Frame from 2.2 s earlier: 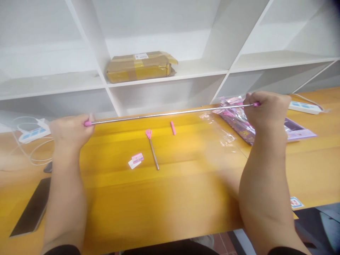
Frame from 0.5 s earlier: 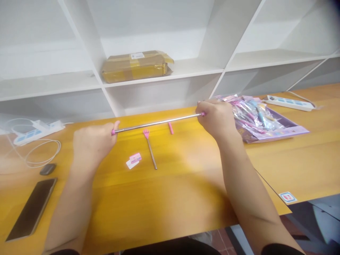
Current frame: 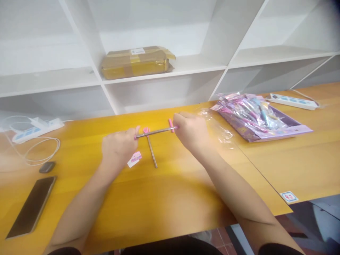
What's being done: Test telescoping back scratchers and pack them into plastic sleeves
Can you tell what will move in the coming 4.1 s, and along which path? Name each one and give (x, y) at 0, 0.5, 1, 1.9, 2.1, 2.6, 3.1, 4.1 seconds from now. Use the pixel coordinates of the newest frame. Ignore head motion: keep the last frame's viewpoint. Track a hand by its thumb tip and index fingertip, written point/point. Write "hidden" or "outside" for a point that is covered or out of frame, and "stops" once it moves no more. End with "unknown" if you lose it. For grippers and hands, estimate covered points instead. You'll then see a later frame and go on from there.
pink telescoping back scratcher: (155, 132) (149, 140) (148, 140) (148, 121) (160, 114) (164, 111) stops
left hand: (138, 130)/(130, 145) (147, 134)/(138, 146) (136, 142)/(137, 145) (111, 125)/(110, 134) (80, 118)/(76, 129) (78, 117)/(72, 129) (73, 121)/(67, 130) (67, 122)/(56, 136)
right hand: (178, 124)/(175, 129) (162, 133)/(157, 136) (157, 134)/(156, 137) (183, 117)/(179, 119) (229, 98)/(231, 108) (238, 95)/(248, 107) (242, 93)/(255, 106) (246, 91)/(259, 105)

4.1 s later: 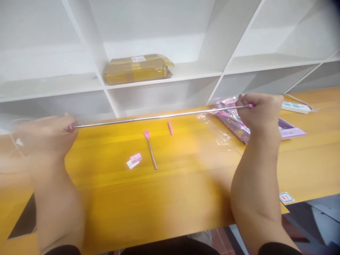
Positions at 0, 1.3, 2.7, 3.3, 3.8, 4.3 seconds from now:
pink telescoping back scratcher: (162, 116) (147, 133) (148, 145) (157, 157) (159, 168) (160, 167)
left hand: (73, 125)/(63, 137) (124, 136)/(126, 143) (141, 150)/(143, 151) (158, 165)/(159, 165) (161, 171)/(163, 172) (162, 171)/(163, 171)
right hand: (238, 96)/(251, 109) (176, 125)/(174, 130) (155, 142)/(156, 145) (181, 138)/(180, 127) (222, 136)/(229, 132) (223, 138)/(223, 138)

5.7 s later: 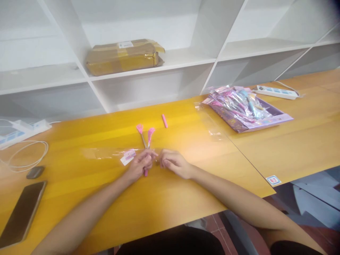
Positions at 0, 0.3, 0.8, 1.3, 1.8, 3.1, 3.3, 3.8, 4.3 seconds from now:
pink telescoping back scratcher: (148, 150) (149, 152) (166, 146) (160, 171) (166, 157) (167, 155) (167, 156) (162, 149) (150, 149)
clear plastic sleeve: (120, 154) (122, 151) (109, 155) (101, 193) (114, 160) (127, 139) (126, 138) (121, 141) (122, 138)
left hand: (150, 156)/(154, 158) (156, 159)/(155, 164) (155, 160)/(153, 162) (155, 159)/(147, 161) (145, 149)/(143, 149) (151, 152)/(150, 149) (153, 155)/(153, 151) (143, 146)/(143, 145) (148, 151)/(148, 151)
right hand: (164, 161)/(165, 169) (158, 159)/(152, 153) (170, 141)/(166, 146) (160, 174)/(150, 172) (166, 158)/(164, 159) (166, 154)/(161, 144) (165, 156)/(162, 140) (168, 149)/(173, 156) (160, 156)/(158, 151)

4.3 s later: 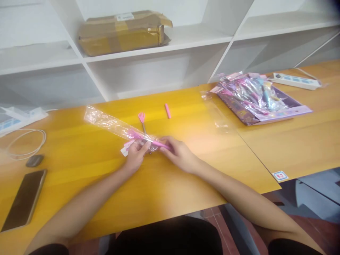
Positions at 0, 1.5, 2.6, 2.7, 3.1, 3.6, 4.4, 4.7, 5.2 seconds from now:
pink telescoping back scratcher: (151, 140) (144, 136) (148, 139) (149, 139) (152, 141) (148, 141) stops
clear plastic sleeve: (121, 128) (140, 132) (148, 139) (149, 139) (151, 140) (146, 138) (145, 135) stops
left hand: (150, 142)/(149, 143) (161, 157)/(163, 157) (160, 155)/(163, 157) (160, 154)/(163, 158) (159, 147)/(160, 159) (157, 149)/(156, 155) (162, 155)/(161, 158) (157, 151)/(161, 157) (164, 159)/(164, 159)
right hand: (162, 148)/(160, 143) (163, 159)/(160, 154) (167, 155)/(161, 152) (167, 154)/(161, 152) (168, 157)/(163, 156) (173, 157)/(170, 160) (166, 156)/(166, 158) (165, 154)/(168, 156) (165, 153)/(168, 155)

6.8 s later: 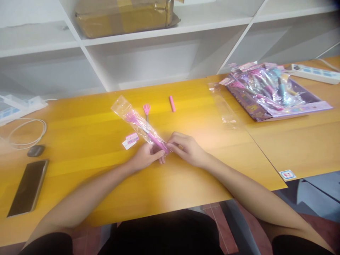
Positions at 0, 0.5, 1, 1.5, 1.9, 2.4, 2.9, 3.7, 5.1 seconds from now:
pink telescoping back scratcher: (148, 133) (149, 134) (151, 135) (159, 140) (169, 149) (168, 150) (165, 156) (161, 172) (162, 194)
clear plastic sleeve: (142, 128) (144, 130) (148, 131) (157, 136) (167, 142) (167, 145) (164, 150) (161, 167) (163, 187)
pink label card: (132, 138) (132, 138) (132, 138) (132, 138) (132, 138) (131, 137) (153, 139) (171, 144) (170, 134)
left hand: (166, 152)/(166, 154) (167, 150)/(164, 153) (169, 155)/(166, 156) (171, 162)/(171, 162) (157, 153)/(154, 157) (133, 140)/(132, 135) (154, 138)/(153, 143) (160, 146)/(153, 126) (160, 153)/(166, 146)
right hand: (168, 145)/(168, 150) (168, 148)/(167, 156) (169, 154)/(166, 164) (170, 155)/(168, 164) (166, 152)/(166, 153) (166, 152)/(168, 153) (163, 160)/(168, 160) (174, 143)/(173, 144) (170, 139)/(173, 138)

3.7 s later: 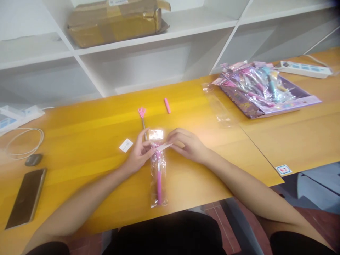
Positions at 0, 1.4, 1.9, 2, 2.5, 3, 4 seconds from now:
pink telescoping back scratcher: (159, 175) (160, 196) (160, 195) stops
clear plastic sleeve: (158, 169) (160, 190) (160, 188) stops
pink label card: (165, 147) (164, 136) (167, 135) (164, 137) (162, 140) (163, 140) (160, 145)
left hand: (156, 149)/(149, 129) (157, 156)/(162, 148) (154, 148)/(163, 143) (152, 146)/(163, 142) (146, 142)/(160, 141) (144, 140)/(160, 141) (142, 139)/(161, 141)
right hand: (169, 145)/(169, 146) (165, 141)/(169, 140) (169, 139)/(169, 135) (168, 141)/(167, 137) (167, 141)/(166, 143) (166, 142)/(168, 141) (166, 143)/(162, 143)

